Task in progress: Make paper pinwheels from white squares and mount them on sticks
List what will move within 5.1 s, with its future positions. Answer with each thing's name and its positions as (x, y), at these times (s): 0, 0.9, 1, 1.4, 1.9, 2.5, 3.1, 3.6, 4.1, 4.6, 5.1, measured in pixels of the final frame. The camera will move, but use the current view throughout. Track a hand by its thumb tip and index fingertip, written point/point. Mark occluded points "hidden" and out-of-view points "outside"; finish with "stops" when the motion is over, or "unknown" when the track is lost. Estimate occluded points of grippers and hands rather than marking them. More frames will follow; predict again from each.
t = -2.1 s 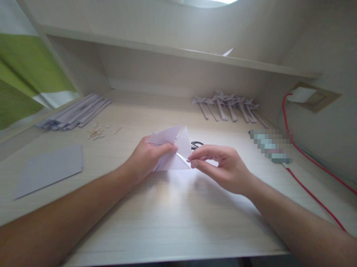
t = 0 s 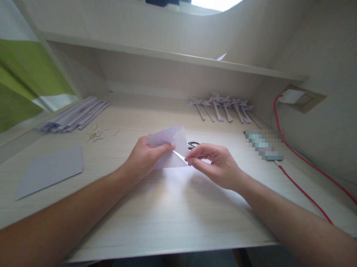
white paper square with diagonal cuts: (172, 148) (170, 147) (171, 147) (172, 146) (168, 143) (163, 140) (158, 133) (145, 122) (148, 124) stops
black-handled scissors: (191, 145) (191, 145) (191, 145) (191, 145) (191, 145) (197, 151) (200, 157) (194, 151) stops
left hand: (177, 146)/(173, 146) (181, 149)/(178, 145) (182, 149)/(179, 145) (180, 147)/(176, 147) (177, 142)/(171, 145) (172, 137)/(168, 139) (166, 130)/(165, 129) (154, 117)/(152, 117) (157, 121)/(155, 118) stops
right hand: (189, 161)/(186, 161) (189, 159)/(191, 154) (190, 158)/(192, 152) (192, 158)/(192, 155) (194, 153)/(193, 152) (206, 156)/(206, 158) (204, 162)/(210, 167) (184, 164)/(197, 164) (184, 166)/(199, 164) stops

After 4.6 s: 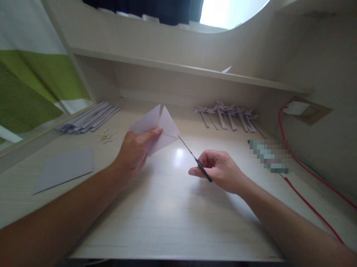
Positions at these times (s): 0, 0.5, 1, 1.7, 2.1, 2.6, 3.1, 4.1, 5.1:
white paper square with diagonal cuts: (157, 131) (157, 130) (157, 130) (157, 131) (157, 130) (157, 131) (157, 131) (169, 143) (180, 158)
black-handled scissors: (197, 160) (197, 160) (197, 160) (196, 160) (196, 160) (196, 160) (197, 159) (206, 177) (206, 177)
left hand: (166, 127)/(163, 126) (165, 127)/(163, 126) (165, 127)/(164, 125) (165, 128)/(164, 125) (165, 127)/(164, 125) (166, 128)/(164, 126) (166, 128)/(164, 125) (174, 144)/(174, 141) (185, 160)/(182, 157)
right hand: (188, 173)/(203, 171) (188, 172)/(203, 170) (187, 172)/(203, 170) (187, 172)/(204, 171) (187, 171)/(203, 170) (187, 171)/(203, 171) (187, 172)/(205, 170) (197, 160)/(201, 166) (198, 163)/(201, 171)

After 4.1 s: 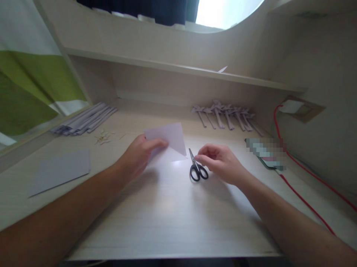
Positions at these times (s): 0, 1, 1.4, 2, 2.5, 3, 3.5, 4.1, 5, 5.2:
white paper square with diagonal cuts: (167, 143) (178, 158) (177, 160) (181, 166) (178, 151) (172, 157) (170, 159) (181, 97) (208, 26) (213, 23)
left hand: (172, 144)/(172, 141) (183, 159)/(180, 157) (184, 161)/(182, 153) (185, 165)/(180, 164) (174, 145)/(170, 142) (179, 157)/(175, 153) (177, 159)/(173, 154) (202, 99)/(189, 95) (224, 32)/(205, 36) (227, 26)/(208, 31)
right hand: (195, 159)/(199, 165) (196, 162)/(199, 170) (192, 163)/(195, 172) (191, 156)/(193, 146) (192, 148)/(191, 147) (186, 159)/(185, 152) (189, 173)/(182, 169) (210, 122)/(204, 121) (225, 84)/(226, 79) (232, 82)/(236, 75)

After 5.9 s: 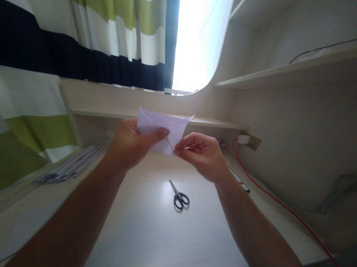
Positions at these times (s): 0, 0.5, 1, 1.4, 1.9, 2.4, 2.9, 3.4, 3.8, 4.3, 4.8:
white paper square with diagonal cuts: (163, 131) (162, 134) (158, 137) (155, 133) (153, 131) (153, 130) (155, 132) (155, 132) (154, 130) (153, 132) (158, 140)
black-handled scissors: (178, 195) (178, 195) (178, 195) (176, 194) (181, 176) (179, 209) (176, 196) (174, 190) (177, 179) (182, 176) (181, 175)
left hand: (170, 132)/(165, 131) (169, 135)/(165, 131) (164, 138)/(161, 135) (165, 132)/(161, 125) (162, 128)/(159, 123) (161, 130)/(158, 122) (162, 132)/(161, 125) (163, 133)/(160, 124) (162, 133)/(159, 123) (161, 134)/(158, 125) (164, 141)/(161, 135)
right hand: (173, 154)/(177, 149) (176, 149)/(182, 145) (175, 181)/(181, 181) (181, 203)/(185, 204) (177, 180)/(178, 183) (180, 191)/(182, 192) (185, 199)/(183, 200) (176, 198)/(181, 193) (181, 189)/(181, 191) (175, 184)/(178, 189) (174, 186)/(173, 182)

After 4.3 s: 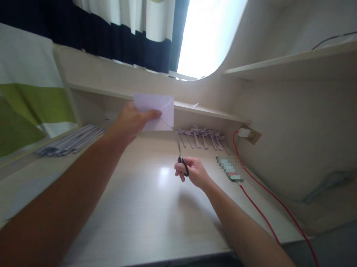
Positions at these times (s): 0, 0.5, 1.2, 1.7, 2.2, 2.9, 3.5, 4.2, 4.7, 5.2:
white paper square with diagonal cuts: (156, 112) (160, 122) (162, 121) (163, 122) (163, 123) (161, 124) (161, 130) (159, 128) (167, 153) (177, 143)
black-handled scissors: (181, 159) (182, 158) (182, 160) (182, 160) (182, 160) (181, 161) (177, 169) (175, 179) (174, 182) (174, 182)
left hand: (164, 114)/(161, 106) (167, 123)/(164, 118) (169, 122)/(167, 117) (170, 124)/(168, 118) (170, 124)/(167, 118) (167, 126)/(164, 121) (165, 133)/(163, 130) (163, 130)/(160, 127) (168, 156)/(166, 154) (179, 142)/(177, 138)
right hand: (174, 166)/(177, 172) (173, 167)/(173, 164) (172, 168)/(178, 174) (172, 168)/(177, 173) (172, 167)/(178, 174) (171, 167)/(177, 172) (175, 184)/(183, 181) (179, 186)/(180, 184) (185, 155)/(185, 150) (188, 154)/(194, 153)

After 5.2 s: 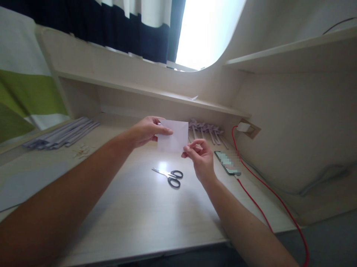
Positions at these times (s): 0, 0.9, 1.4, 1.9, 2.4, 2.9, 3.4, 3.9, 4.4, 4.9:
left hand: (176, 135)/(174, 131) (175, 138)/(175, 134) (175, 138)/(175, 133) (175, 140)/(175, 136) (176, 140)/(174, 137) stops
right hand: (184, 147)/(191, 147) (182, 149)/(182, 147) (185, 151)/(182, 147) (182, 150)/(182, 148) (182, 150)/(181, 148) (184, 148)/(183, 146) (184, 147)/(184, 146) (185, 147)/(186, 146) stops

